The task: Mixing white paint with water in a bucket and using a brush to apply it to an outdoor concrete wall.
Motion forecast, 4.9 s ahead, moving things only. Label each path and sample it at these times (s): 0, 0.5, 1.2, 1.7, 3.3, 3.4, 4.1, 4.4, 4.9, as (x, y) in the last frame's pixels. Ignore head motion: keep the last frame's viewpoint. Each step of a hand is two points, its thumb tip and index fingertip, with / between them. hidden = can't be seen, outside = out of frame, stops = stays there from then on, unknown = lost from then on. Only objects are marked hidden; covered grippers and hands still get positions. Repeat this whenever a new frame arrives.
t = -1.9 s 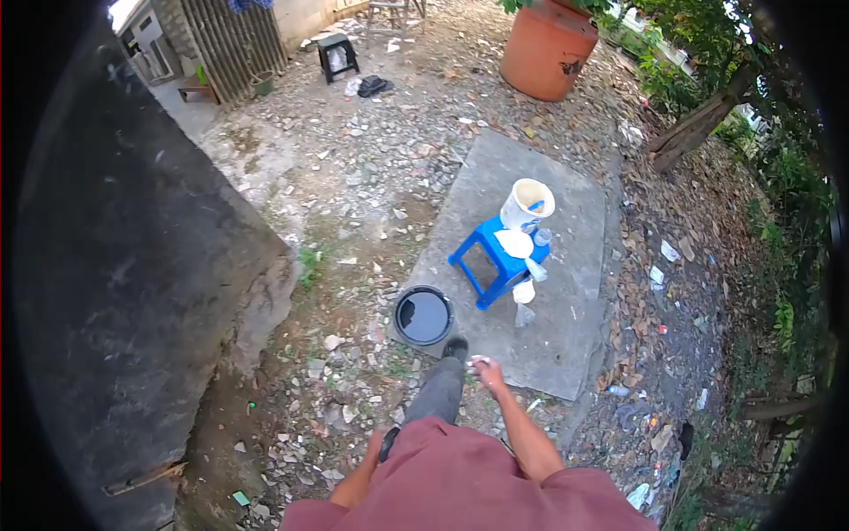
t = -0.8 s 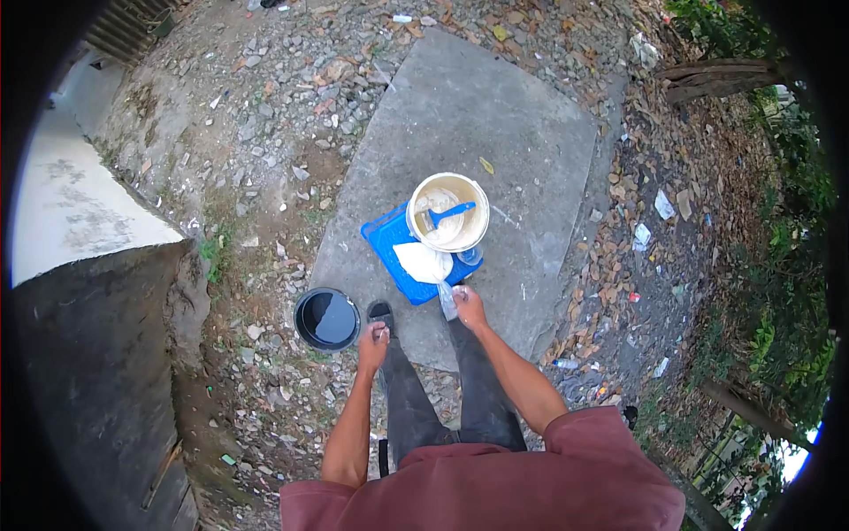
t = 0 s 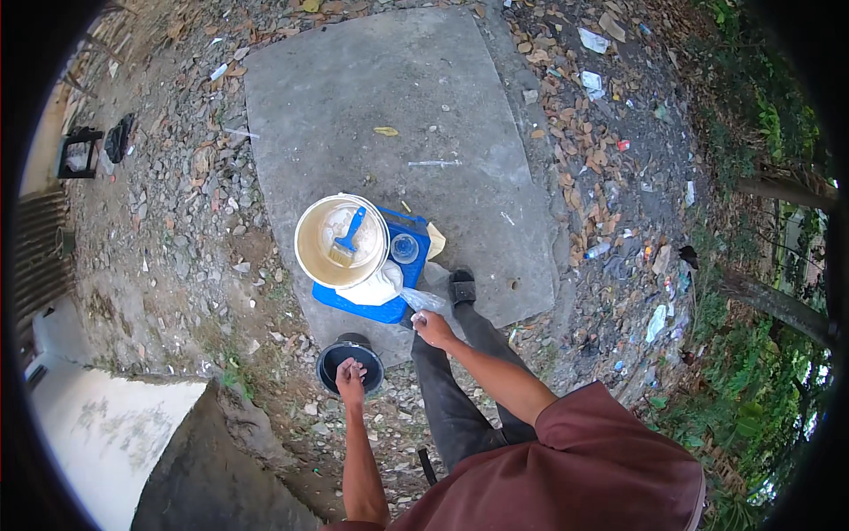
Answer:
white plastic bucket: (342, 242) (342, 242) (342, 242) (342, 242) (350, 250) (350, 253) (346, 300) stops
plastic bag of white paint: (377, 285) (377, 285) (378, 290) (380, 294) (375, 340) (377, 341) (393, 377) stops
blue-handled paintbrush: (348, 238) (348, 238) (348, 238) (348, 238) (348, 238) (348, 238) (348, 238) (355, 280) (354, 272)
left hand: (354, 364)/(352, 359) (375, 308)/(360, 292) (386, 297)/(375, 278) (399, 294)/(383, 274) (360, 320)/(370, 327) (361, 324)/(371, 332) (382, 351)/(387, 363) (381, 350)/(383, 357) (380, 345)/(383, 355)
right hand: (415, 322)/(413, 321) (406, 298)/(404, 286) (394, 284)/(390, 278) (387, 301)/(385, 293) (388, 255)/(392, 237) (389, 258)/(393, 240) (359, 301)/(348, 288) (359, 287)/(352, 281) (363, 277)/(360, 273)

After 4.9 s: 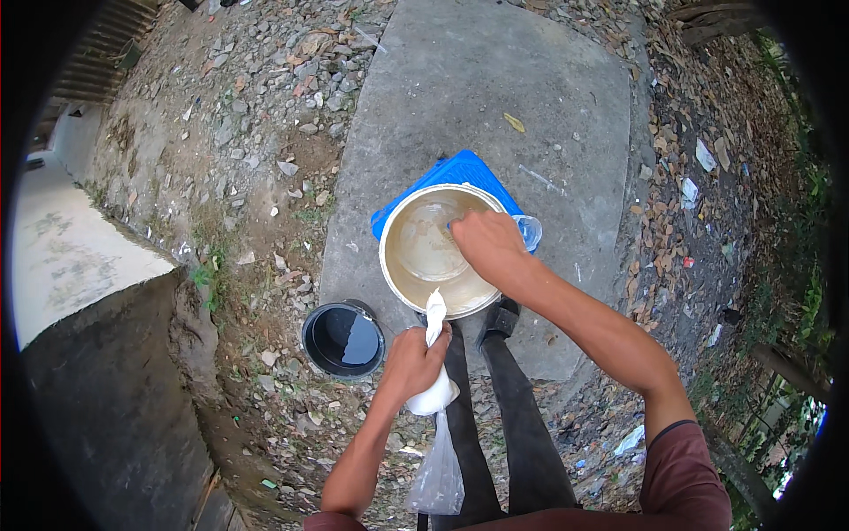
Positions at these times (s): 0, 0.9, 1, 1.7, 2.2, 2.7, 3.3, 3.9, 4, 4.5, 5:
plastic bag of white paint: (432, 385) (424, 390) (424, 388) (432, 396) (448, 397) (449, 389) (447, 385) (447, 383) stops
blue-handled paintbrush: (452, 228) (471, 230) stops
left hand: (446, 333)/(435, 348) (441, 325)/(443, 353) (440, 326)/(443, 353) (451, 363)/(453, 367) (454, 351)/(469, 364) (431, 328)/(453, 355) (433, 334)/(448, 350) (434, 327)/(452, 348) (434, 326)/(453, 347) (428, 322)/(450, 347) (425, 322)/(446, 350)
right hand: (469, 239)/(465, 233) (458, 337)/(452, 324) (455, 334)/(449, 321) (434, 334)/(431, 343) (445, 332)/(441, 340) (447, 320)/(435, 334) (429, 328)/(416, 324) (427, 329)/(414, 321) (430, 326)/(413, 320) (435, 315)/(414, 321) (434, 317)/(416, 322)

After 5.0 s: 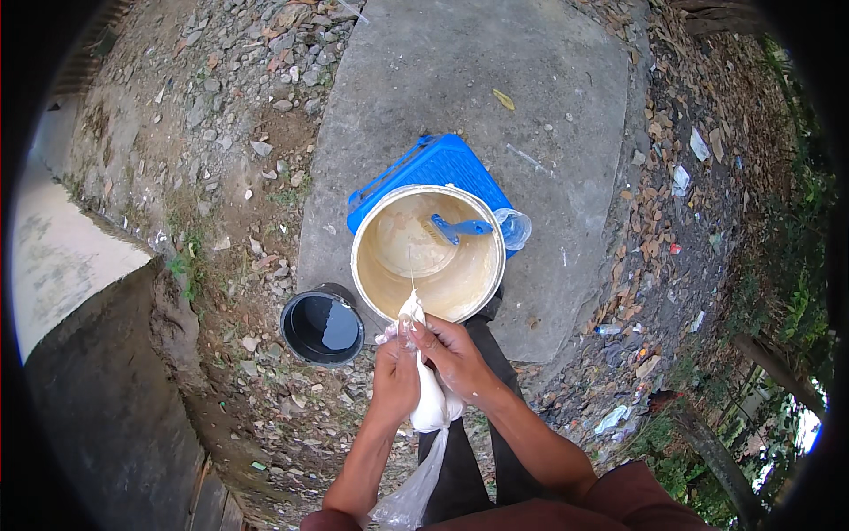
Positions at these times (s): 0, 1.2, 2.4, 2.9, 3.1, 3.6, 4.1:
left hand: (404, 331)/(427, 359) (415, 321)/(432, 349) (415, 324)/(430, 349) (422, 330)/(438, 357) (426, 341)/(443, 362) (425, 351)/(440, 369) (423, 352)/(439, 369)
right hand: (413, 330)/(395, 332) (422, 395)/(421, 365) (428, 395)/(424, 353) (442, 350)/(421, 347) (440, 340)/(419, 343) (433, 337)/(421, 351) (431, 338)/(418, 346)

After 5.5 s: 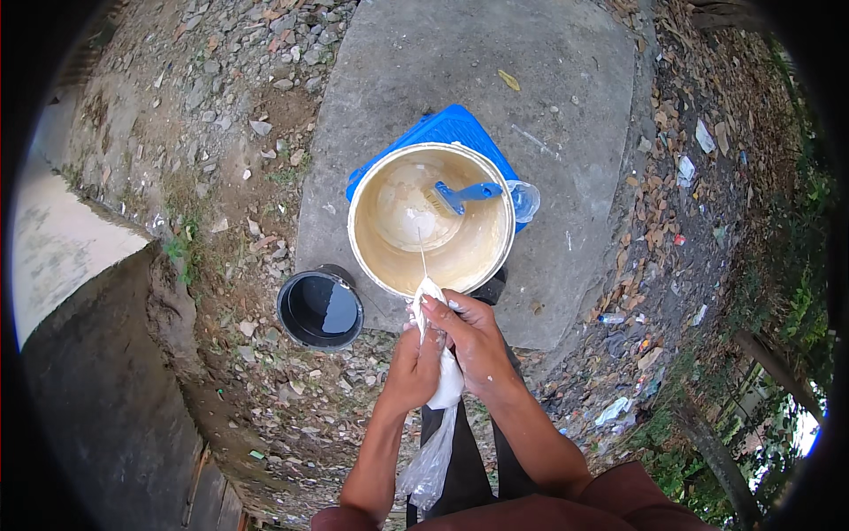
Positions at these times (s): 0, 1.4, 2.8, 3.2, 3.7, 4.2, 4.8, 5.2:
white plastic bucket: (431, 220) (431, 220) (431, 223) (396, 254) (347, 308) (349, 311) (347, 331) (349, 374)
plastic bag of white paint: (443, 370) (431, 340) (505, 276) (505, 279) (456, 229) (452, 214) stops
blue-handled paintbrush: (460, 196) (460, 196) (460, 196) (460, 196) (460, 196) (460, 196) (460, 196) (374, 341)
left hand: (432, 329)/(445, 344) (445, 337)/(448, 336) (395, 274)/(368, 262) (368, 309)/(345, 311) (320, 354)/(310, 358) (327, 353)/(319, 357) (330, 359)/(321, 360) (346, 394)/(337, 394)
right hand: (430, 303)/(415, 310) (435, 329)/(427, 306) (521, 294)/(512, 284) (533, 297)/(523, 290) (489, 246)/(478, 242) (470, 226)/(469, 216) (446, 309)/(453, 292) (406, 355)/(400, 333)

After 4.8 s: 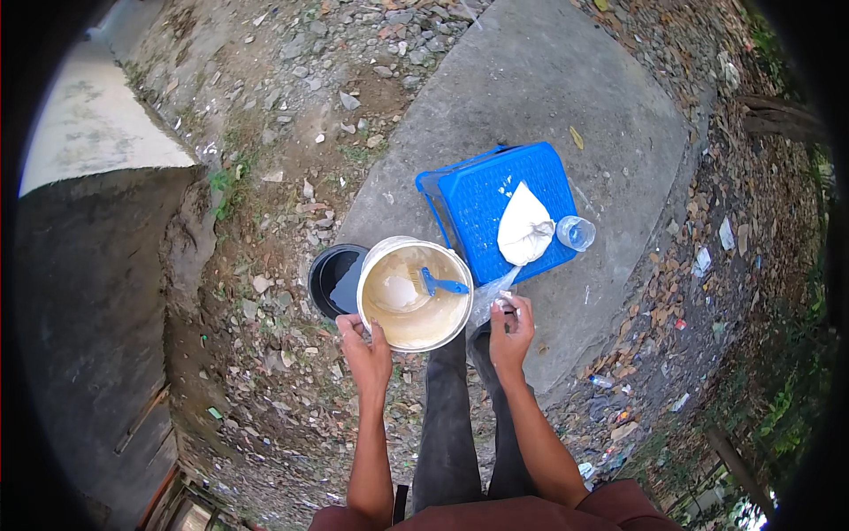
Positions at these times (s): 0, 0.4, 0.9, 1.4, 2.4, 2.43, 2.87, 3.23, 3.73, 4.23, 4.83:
white plastic bucket: (414, 293) (399, 334) (415, 385) (389, 397) (396, 335) (389, 337) (337, 369) (351, 375) (360, 374) (361, 378) (341, 371)
blue-handled paintbrush: (439, 283) (423, 311) (436, 348) (422, 350) (365, 345) stops
clear plastic cup: (574, 234) (574, 234) (574, 234) (574, 234) (594, 232) (584, 239) (378, 285) (365, 273) (376, 278) (367, 300) (318, 365)
left hand: (372, 322)/(362, 321) (375, 362)/(364, 359) (395, 410)/(382, 409) (377, 423)/(369, 423) (376, 365)/(366, 363) (372, 367)/(362, 365) (343, 397)/(336, 400) (358, 404)/(353, 410) (368, 403)/(368, 410) (371, 408)/(367, 416) (353, 398)/(348, 405)
right hand: (496, 305)/(505, 292) (446, 338)/(448, 316) (436, 380)/(434, 363) (424, 380)/(423, 365) (594, 247)/(601, 246) (593, 255)/(602, 252) (387, 285)/(387, 271) (369, 271)/(363, 260) (378, 278)/(372, 268) (369, 296)/(368, 287) (335, 364)/(324, 364)

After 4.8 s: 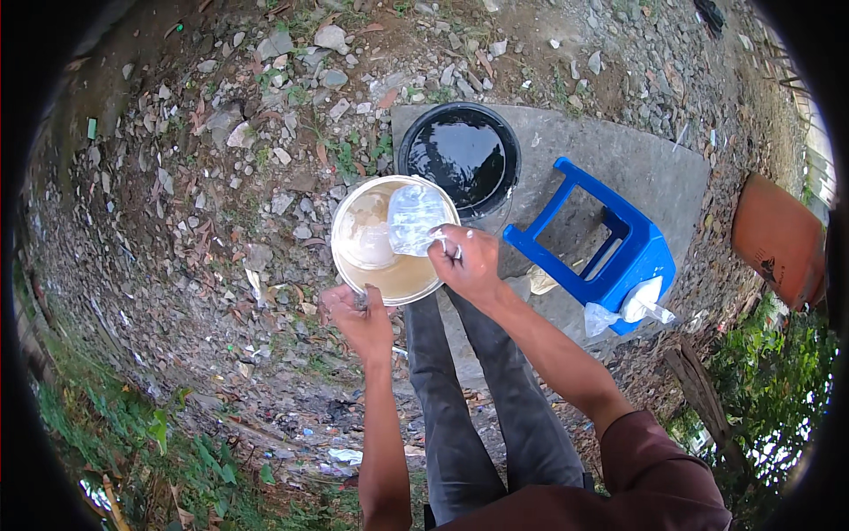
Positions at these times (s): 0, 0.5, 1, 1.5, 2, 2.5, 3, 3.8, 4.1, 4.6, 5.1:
white plastic bucket: (389, 242) (413, 230) (414, 235) (405, 236) (430, 246) (437, 245) (441, 233) (471, 263) (482, 265) (446, 246) (369, 206)
clear plastic cup: (417, 220) (391, 226) (396, 231) (404, 245) (419, 257) (431, 263) (446, 261) (458, 272) (469, 271) (480, 279) (488, 182)
left hand: (370, 289)/(350, 289) (381, 279)/(364, 278) (385, 282)/(367, 283) (402, 287)/(382, 285) (408, 288)/(391, 289) (413, 291)/(395, 290) (418, 289)/(397, 291) (447, 310)/(432, 310) (458, 310)/(444, 311) (427, 295)/(410, 300) (363, 267)/(350, 276)
right hand: (437, 241)/(439, 231) (426, 229)/(424, 213) (421, 239)/(423, 216) (415, 238)/(415, 225) (412, 238)/(415, 223) (418, 238)/(421, 224) (459, 247)/(466, 243) (440, 241)/(445, 230) (451, 238)/(455, 228) (502, 274)/(489, 257) (497, 179)/(499, 172)

